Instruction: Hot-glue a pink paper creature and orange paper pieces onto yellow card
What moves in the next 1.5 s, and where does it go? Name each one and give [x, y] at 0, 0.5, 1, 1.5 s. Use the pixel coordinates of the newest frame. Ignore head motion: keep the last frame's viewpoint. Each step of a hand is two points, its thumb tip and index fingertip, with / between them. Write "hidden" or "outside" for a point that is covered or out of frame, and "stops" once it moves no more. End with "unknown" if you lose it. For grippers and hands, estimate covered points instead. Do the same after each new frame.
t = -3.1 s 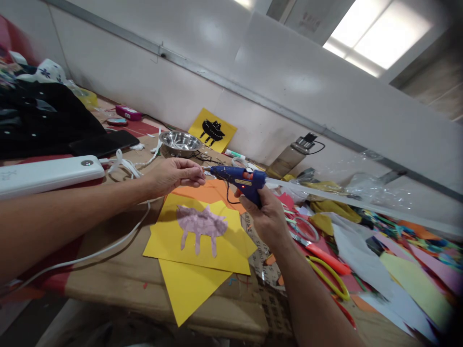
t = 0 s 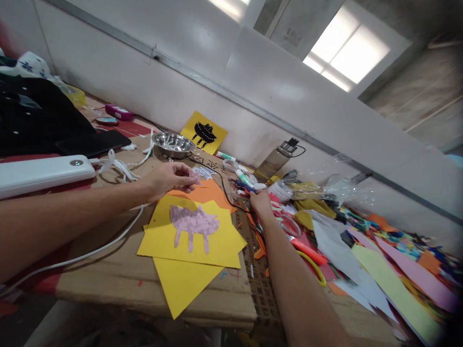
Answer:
right hand: [249, 187]/[253, 185] [248, 187]/[252, 183] [248, 183]/[252, 179] [211, 179]/[205, 184]

